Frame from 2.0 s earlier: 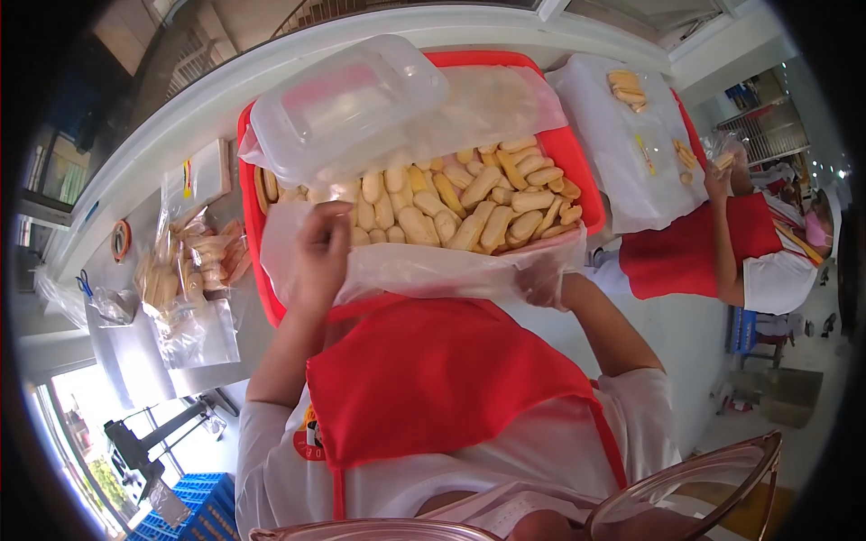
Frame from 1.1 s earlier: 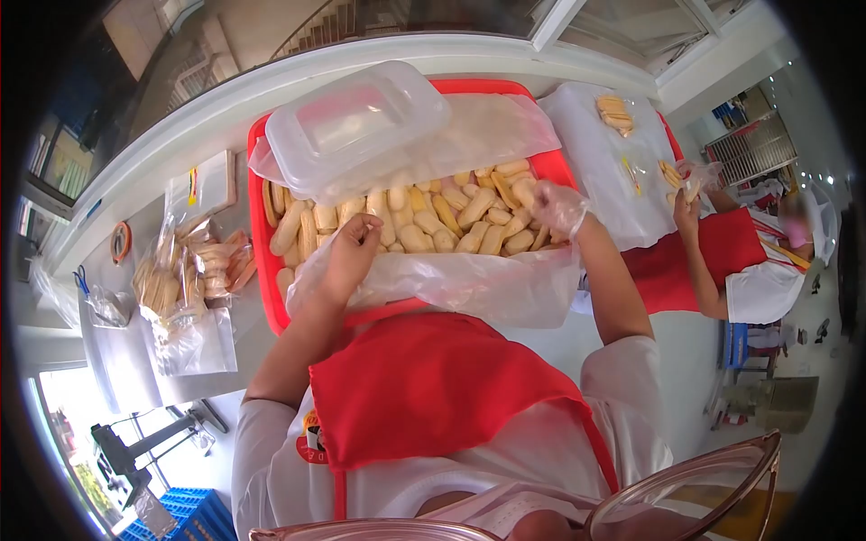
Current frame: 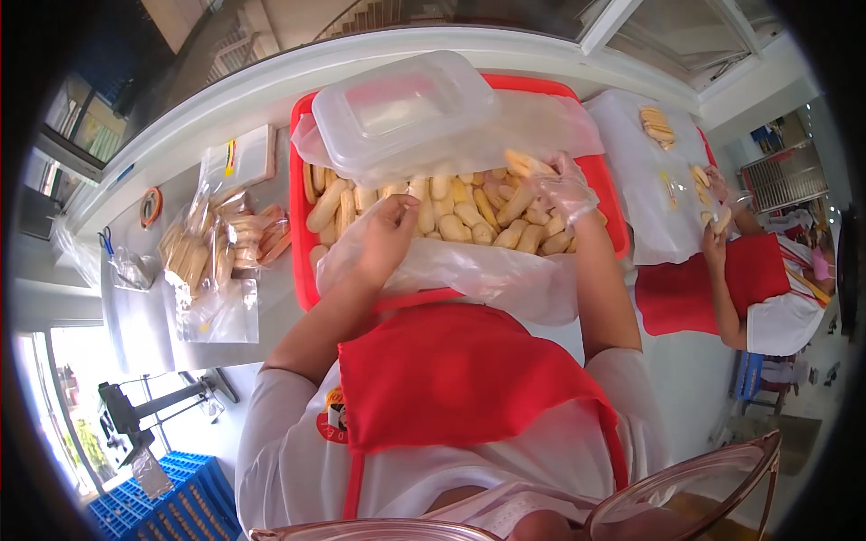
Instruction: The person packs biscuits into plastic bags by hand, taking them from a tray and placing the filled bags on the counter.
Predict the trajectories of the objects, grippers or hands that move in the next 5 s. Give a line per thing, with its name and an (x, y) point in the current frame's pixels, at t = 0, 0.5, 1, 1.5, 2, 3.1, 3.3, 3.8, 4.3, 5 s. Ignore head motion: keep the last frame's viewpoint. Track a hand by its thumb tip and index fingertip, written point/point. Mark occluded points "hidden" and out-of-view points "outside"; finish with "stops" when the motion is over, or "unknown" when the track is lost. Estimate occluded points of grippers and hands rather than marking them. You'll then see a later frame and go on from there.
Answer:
clear plastic bag: (410, 200) (438, 227) (413, 213) (423, 193) (372, 223) (362, 236) (363, 235) (360, 220) (340, 220) (342, 226)
bunch of oblong biscuits: (528, 166) (455, 245) (417, 208) (423, 180) (366, 234) (360, 239) (360, 238) (360, 228) (341, 232) (339, 237)
bunch of oblong biscuits: hidden hidden hidden hidden hidden (487, 234) (485, 223) (474, 215) (464, 219) (459, 218)
left hand: (412, 210)/(413, 206) (422, 219)/(427, 213) (462, 262)/(479, 254) (388, 209)/(374, 172) (330, 207)/(360, 189) (333, 208)/(362, 192) (333, 210)/(363, 193) (332, 211)/(348, 191) (310, 216)/(325, 196) (307, 220)/(326, 201)
right hand: (529, 180)/(541, 165) (446, 251)/(444, 234) (458, 222)/(436, 199) (453, 215)/(442, 184) (484, 230)/(473, 202) (494, 252)/(478, 223) (493, 219)/(489, 197) (479, 231)/(476, 195) (477, 233)/(476, 197) (482, 227)/(482, 217)

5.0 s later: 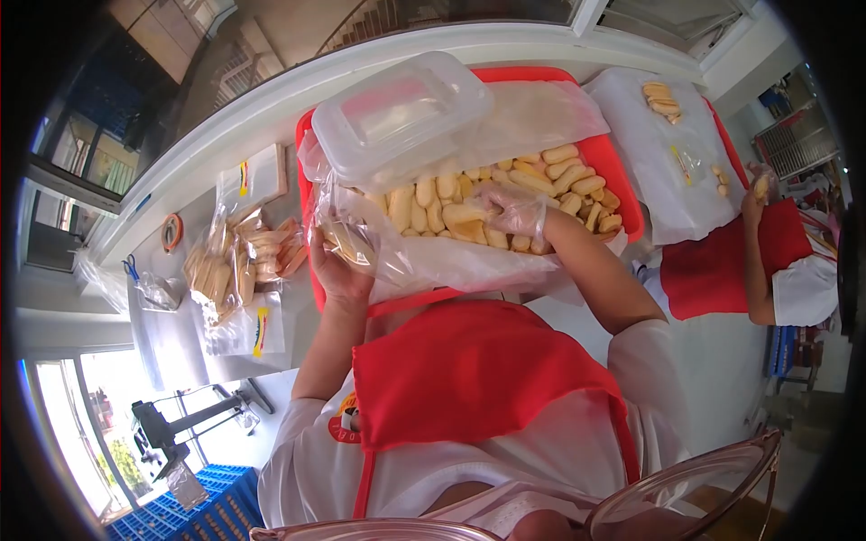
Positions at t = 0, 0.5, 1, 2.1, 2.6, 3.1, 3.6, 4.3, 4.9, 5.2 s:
clear plastic bag: (349, 233) (339, 220) (382, 213) (379, 211) (385, 208) (347, 220) (353, 219) (354, 218) (339, 218) (351, 204)
bunch of oblong biscuits: (348, 243) (337, 241) (370, 235) (365, 218) (378, 220) (340, 232) (349, 231) (348, 234) (334, 233) (334, 222)
bunch of oblong biscuits: (467, 214) (480, 198) (422, 214) (389, 189) (375, 185) (329, 203) (336, 203) (339, 203) (332, 207) (331, 190)
bunch of oblong biscuits: hidden hidden hidden hidden hidden hidden hidden (473, 202) (466, 193) (427, 205)
left hand: (316, 231)/(332, 210) (299, 227)/(312, 208) (330, 223)/(338, 189) (379, 206)/(390, 185) (382, 213)/(402, 196) (317, 234)/(340, 204) (328, 229)/(350, 200) (327, 229)/(352, 200) (321, 224)/(337, 199) (320, 211)/(336, 179)
right hand: (491, 221)/(489, 210) (496, 217)/(497, 199) (446, 249)/(441, 211) (430, 229)/(426, 205) (419, 223)/(409, 193) (503, 172)/(512, 167) (501, 181)/(497, 173) (482, 219)/(465, 193) (483, 215)/(478, 185) (452, 235)/(452, 190)

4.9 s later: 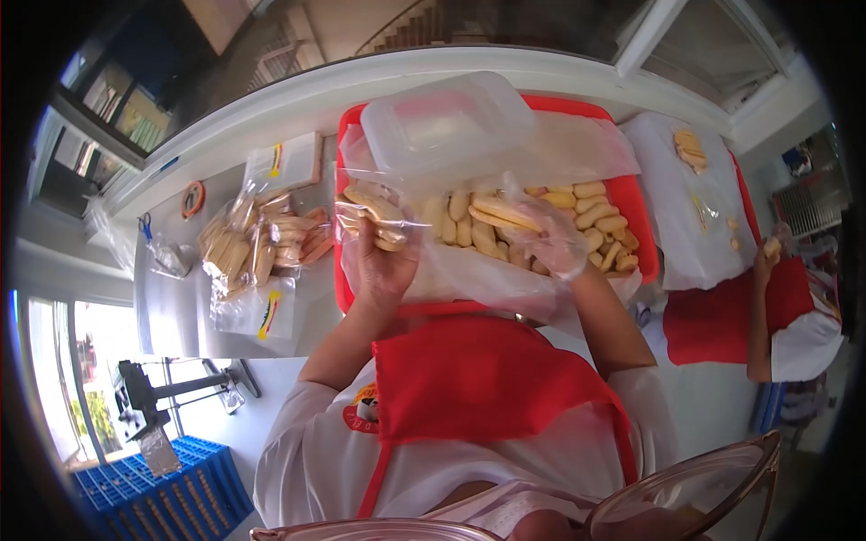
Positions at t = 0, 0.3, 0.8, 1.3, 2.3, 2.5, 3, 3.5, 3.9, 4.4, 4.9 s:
clear plastic bag: (379, 216) (400, 205) (428, 200) (481, 207) (469, 270) (464, 276) (463, 281) (464, 293) (459, 285) (187, 210) (218, 236)
bunch of oblong biscuits: (371, 230) (379, 219) (407, 223) (472, 236) (487, 291) (483, 295) (489, 296) (489, 299) (483, 289) hidden hidden
bunch of oblong biscuits: (374, 204) (381, 188) (402, 187) (452, 203) (464, 286) (460, 291) (464, 296) (463, 301) (459, 294) hidden hidden
bunch of oblong biscuits: (505, 214) (473, 220) (475, 179) (519, 182) (450, 243) (439, 249) (440, 278) (440, 301) (435, 284) hidden hidden
left hand: (360, 219)/(379, 198) (369, 206)/(387, 178) (409, 215)/(428, 182) (327, 218)/(407, 171) (458, 275)/(449, 241) (448, 263)/(444, 243) (423, 235)/(425, 240) (439, 230)/(438, 235) (443, 282)/(432, 259) (193, 225)/(188, 223) (250, 244)/(228, 236)
right hand: (517, 237)/(518, 208) (491, 251)/(500, 209) (490, 217)/(516, 182) (531, 211)/(541, 182) (465, 244)/(458, 213) (453, 256)/(443, 226) (450, 256)/(442, 234) (450, 269)/(447, 258) (459, 247)/(458, 235) (503, 226)/(501, 221) (507, 227)/(504, 222)

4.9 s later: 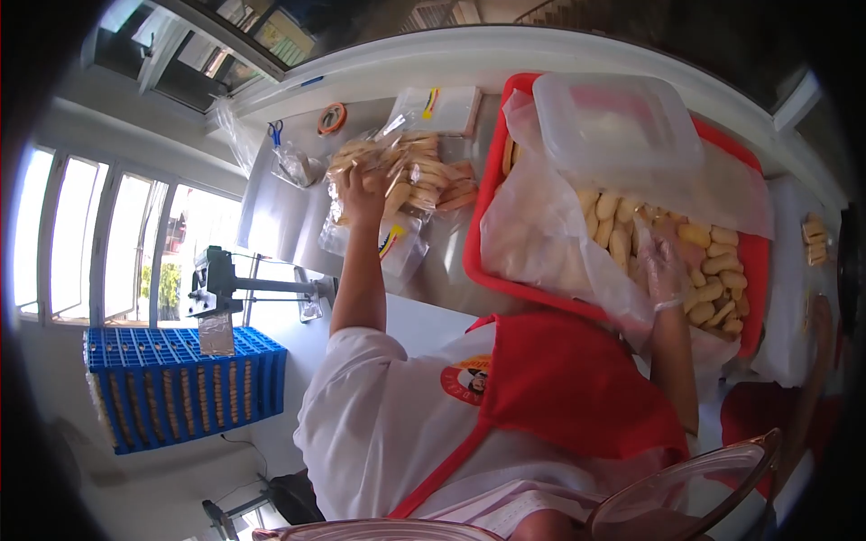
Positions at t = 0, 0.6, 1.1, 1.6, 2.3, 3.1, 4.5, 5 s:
clear plastic bag with yellow label: (384, 245) (384, 245) (375, 241) (386, 247) (374, 236) (600, 216) (688, 253) (658, 228)
white paper liner sheet: (568, 257) (568, 257) (568, 257) (568, 257) (589, 256) (606, 305) (633, 301) (633, 301)
left hand: (388, 176)/(366, 162) (431, 251)/(420, 242) (402, 247)/(404, 247) (624, 243)/(626, 236) (398, 237)/(376, 208) (574, 230)/(581, 201) (605, 238)/(596, 236) (587, 222)/(590, 222)
right hand: (645, 245)/(643, 240) (648, 246)/(647, 239) (650, 245)/(650, 239) (607, 259)/(620, 220) (663, 249)/(664, 231) (597, 319)/(591, 312) (599, 268)/(608, 245) (727, 284)/(719, 262)

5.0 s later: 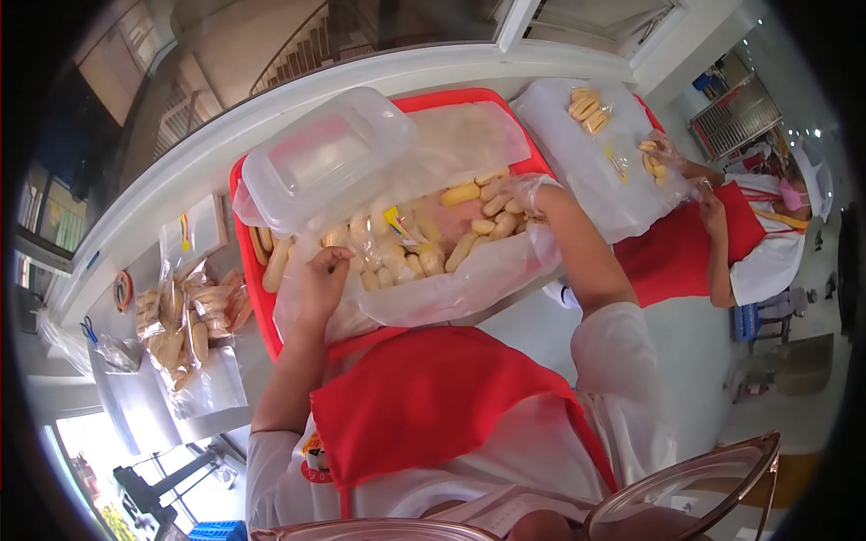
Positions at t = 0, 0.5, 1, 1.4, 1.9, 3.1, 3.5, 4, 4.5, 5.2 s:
clear plastic bag with yellow label: (392, 227) (387, 230) (382, 235) (386, 233) (386, 234) (384, 235) (383, 229) (408, 238) (410, 243) (420, 235)
bunch of oblong biscuits: hidden (513, 205) (492, 202) (493, 202) (480, 206) (482, 210) (408, 241) (440, 227) (456, 262) (481, 248)
left hand: (344, 260)/(347, 257) (343, 261)/(347, 257) (334, 256)/(338, 253) (337, 255)/(341, 253) (338, 255)/(341, 254) (333, 254)/(337, 252) (360, 251)/(363, 244) (375, 236)/(376, 223) (437, 265)/(455, 248) (446, 227)/(458, 199)
right hand: (512, 211)/(493, 199) (516, 208)/(508, 194) (493, 200)/(484, 192) (493, 200)/(496, 188) (475, 208)/(461, 202) (491, 217)/(494, 202) (432, 256)/(428, 230) (455, 252)/(454, 227) (457, 275)/(451, 253) (503, 281)/(507, 265)

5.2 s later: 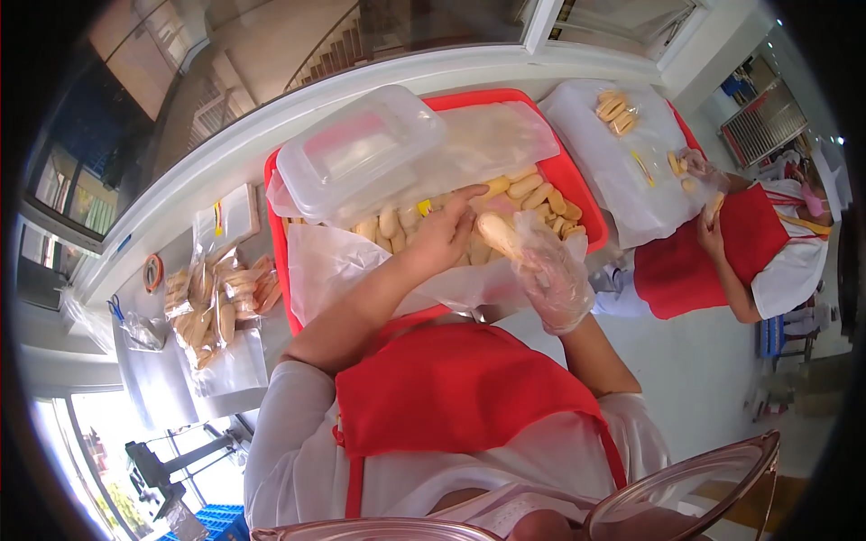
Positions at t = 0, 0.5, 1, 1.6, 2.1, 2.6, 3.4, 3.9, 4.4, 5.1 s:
clear plastic bag with yellow label: (440, 216) (458, 212) (437, 219) (410, 229) (433, 223) (425, 225) (418, 238) (421, 239) (405, 237) (394, 237)
bunch of oblong biscuits: (502, 238) (480, 219) (448, 220) (424, 217) (419, 218) (411, 229) (386, 241) (376, 258) (352, 257) (348, 260)
left hand: (469, 217)/(482, 190) (488, 259)/(516, 248) (484, 260)/(520, 246) (472, 257)/(501, 240) (475, 285)/(508, 272) (386, 224)/(394, 191) (378, 228)/(376, 202) (359, 236)/(381, 230) (328, 237)/(343, 223) (324, 239)/(344, 224)
right hand: (523, 271)/(526, 254) (514, 249)/(509, 225) (486, 268)/(477, 255) (456, 273)/(448, 248) (448, 230)/(446, 206) (433, 260)/(431, 232) (409, 266)/(402, 230) (423, 292)/(400, 269) (543, 196)/(538, 184) (517, 191)/(506, 173)

